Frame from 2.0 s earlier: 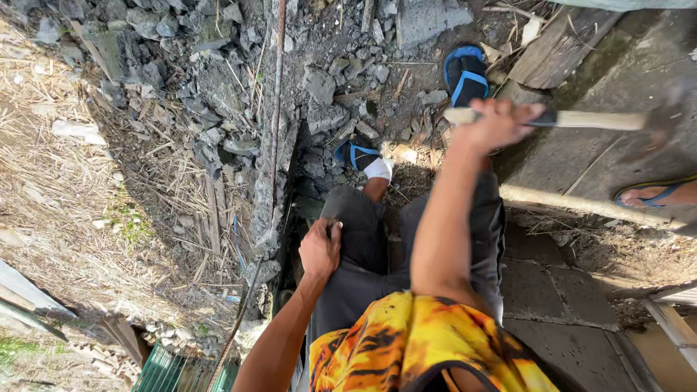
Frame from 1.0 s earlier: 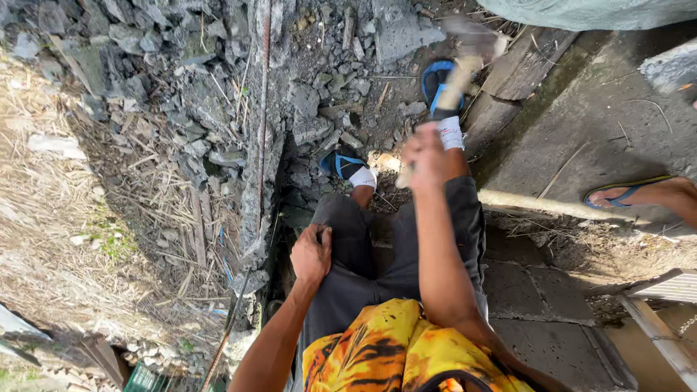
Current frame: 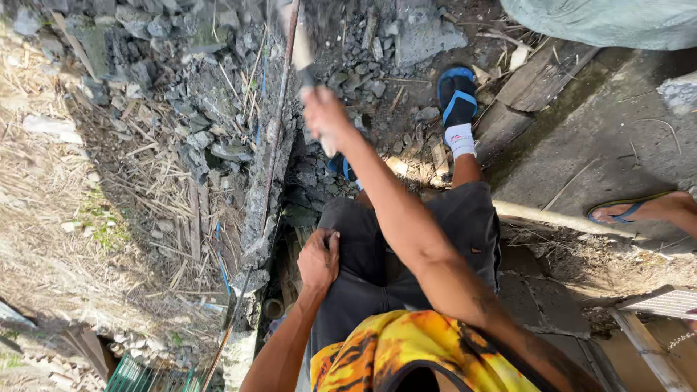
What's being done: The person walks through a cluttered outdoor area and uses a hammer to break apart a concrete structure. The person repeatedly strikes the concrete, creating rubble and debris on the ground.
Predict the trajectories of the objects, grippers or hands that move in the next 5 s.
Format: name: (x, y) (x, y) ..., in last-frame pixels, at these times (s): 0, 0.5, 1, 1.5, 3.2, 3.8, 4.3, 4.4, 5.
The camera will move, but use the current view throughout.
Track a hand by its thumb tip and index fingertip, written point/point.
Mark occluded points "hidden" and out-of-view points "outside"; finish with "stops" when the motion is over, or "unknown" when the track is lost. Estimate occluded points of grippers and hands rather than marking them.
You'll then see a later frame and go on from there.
claw hammer with wooden handle: (303, 60) (489, 98) (442, 53) (407, 108) (307, 138) (344, 127) (349, 124) (407, 155) (411, 177)
left hand: (334, 232)/(331, 235) (334, 230)/(331, 232) (369, 232)/(368, 233) (432, 305)/(411, 301) (386, 322)/(372, 332) (398, 232)/(393, 229) (384, 264)/(381, 257) (380, 269)/(378, 262) (379, 278)/(375, 271)
right hand: (285, 71)/(288, 82) (456, 59)/(443, 63) (438, 87)/(441, 91) (455, 111)/(432, 77) (325, 140)/(311, 114) (358, 122)/(347, 100) (361, 118)/(349, 98) (406, 145)/(390, 128) (399, 168)/(382, 151)

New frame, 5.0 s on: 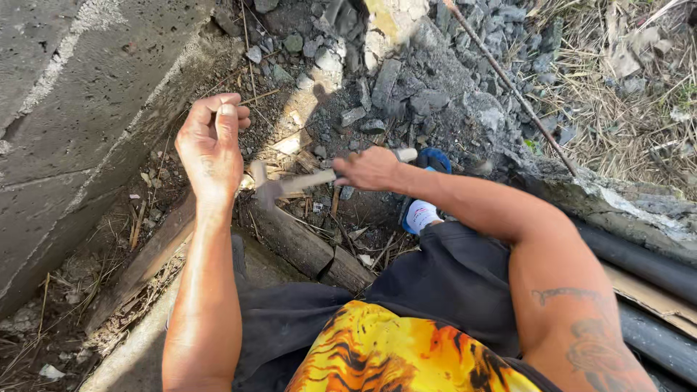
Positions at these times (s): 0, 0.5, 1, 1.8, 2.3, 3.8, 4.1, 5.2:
claw hammer with wooden handle: (316, 179) (381, 94) (406, 44) (310, 150) (311, 158) (290, 111) (415, 3) (302, 149)
left hand: (229, 99)/(237, 95) (243, 101)/(251, 96) (220, 113)/(228, 108) (259, 120)/(264, 112) (241, 118)/(246, 107) (174, 131)/(178, 122) (172, 142)/(176, 130) (162, 149)/(164, 139)
right hand: (343, 173)/(359, 159) (385, 116)/(402, 113) (401, 61)/(418, 67) (333, 136)/(351, 125) (334, 145)/(354, 132) (309, 124)/(321, 105) (399, 33)/(420, 37) (324, 127)/(343, 110)

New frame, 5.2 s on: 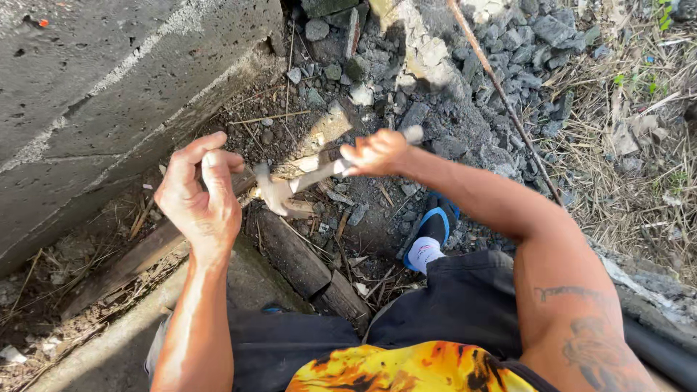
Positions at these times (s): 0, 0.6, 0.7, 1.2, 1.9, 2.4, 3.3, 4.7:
claw hammer with wooden handle: (325, 172) (352, 77) (409, 16) (425, 23) (385, 49) (386, 36) (303, 174) (392, 39)
left hand: (209, 153)/(213, 144) (198, 162)/(201, 150) (188, 165)/(192, 155) (144, 180)/(151, 169) (155, 220)/(154, 204) (141, 240)/(143, 227) (186, 186)/(189, 179) (118, 246)/(121, 229)
right hand: (350, 156)/(370, 143) (368, 83)/(392, 72) (388, 55)/(411, 52) (402, 57)/(425, 55) (375, 81)/(387, 79) (367, 82)/(381, 80) (330, 150)/(344, 136) (387, 53)/(406, 58)

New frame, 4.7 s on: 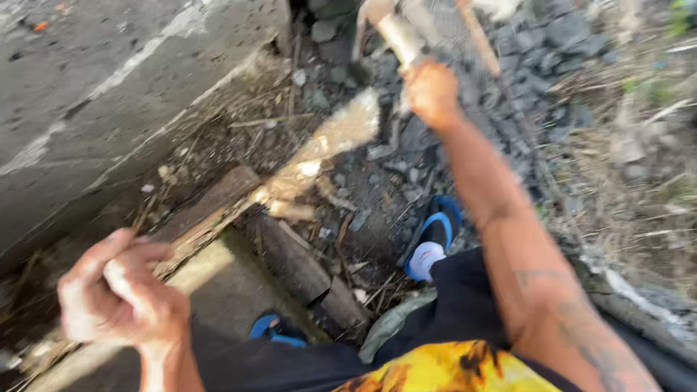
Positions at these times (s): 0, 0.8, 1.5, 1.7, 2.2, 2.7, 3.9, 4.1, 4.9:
claw hammer with wooden handle: (400, 41) (354, 140) (352, 171) (442, 55) (443, 9) outside (404, 14) (374, 11) (421, 67)
left hand: (111, 255)/(115, 237) (111, 201)/(118, 187) (107, 201)/(116, 186) (81, 223)/(94, 207) (87, 229)/(96, 209) (167, 170)/(174, 161) (182, 158)/(186, 146) (170, 163)/(175, 150) (152, 168)/(160, 160)
right hand: (393, 56)/(413, 61) (388, 133)/(408, 111) (385, 139)/(400, 117) (458, 76)/(483, 67) (441, 25)/(472, 30) outside (415, 47)/(441, 44) (393, 14)/outside (448, 95)/(460, 73)

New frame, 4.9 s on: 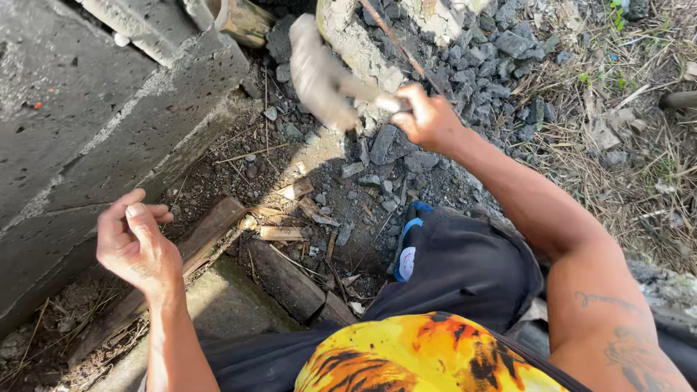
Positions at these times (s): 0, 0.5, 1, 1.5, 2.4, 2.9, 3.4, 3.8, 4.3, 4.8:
claw hammer with wooden handle: (365, 91) outside outside outside (434, 85) (471, 133) (465, 55) (420, 50) (303, 197) (359, 63)
left hand: (135, 204)/(143, 197) (259, 139)/(262, 131) (315, 101)/(312, 94) (318, 138)/(311, 128) (336, 37)/outside unknown
right hand: (391, 111)/(400, 92) outside outside outside/(387, 0) (444, 113)/(444, 114) (477, 165)/(469, 162) (469, 92)/(457, 86) (438, 78)/(438, 58) (317, 192)/(318, 178) (349, 79)/(365, 76)

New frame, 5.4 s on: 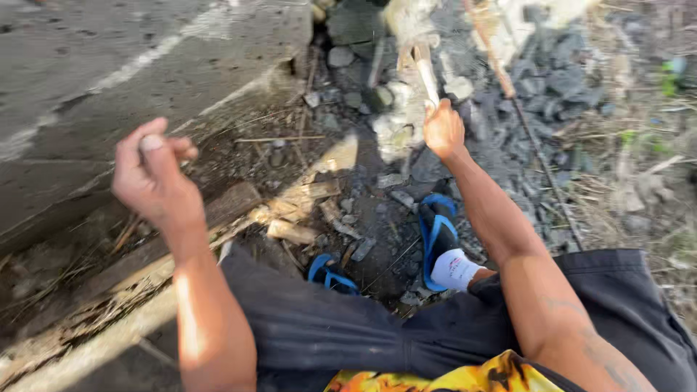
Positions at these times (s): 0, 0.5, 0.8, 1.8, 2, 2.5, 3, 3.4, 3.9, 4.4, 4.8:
claw hammer with wooden handle: (429, 83) (446, 85) (294, 214) (362, 130) (328, 191) (365, 143) (388, 122) (424, 43) (401, 73) (379, 115) (431, 66)
left hand: (152, 133)/(161, 119) (97, 151)/(110, 139) (96, 114)/(105, 98) (38, 155)/(48, 129) (46, 160)/(58, 137) (211, 103)/(217, 92) (190, 96)/(197, 86) (109, 112)/(121, 97) (64, 136)/(76, 115) (143, 82)/(153, 68) (116, 104)/(130, 86)
right hand: (420, 94)/(429, 98) (441, 86)/(456, 92) (315, 191)/(320, 175) (367, 154)/(376, 146) (354, 152)/(365, 133) (372, 156)/(386, 147) (395, 137)/(407, 131) (401, 83)/(418, 77) (400, 87)/(417, 85) (386, 128)/(401, 126) (427, 83)/(444, 84)

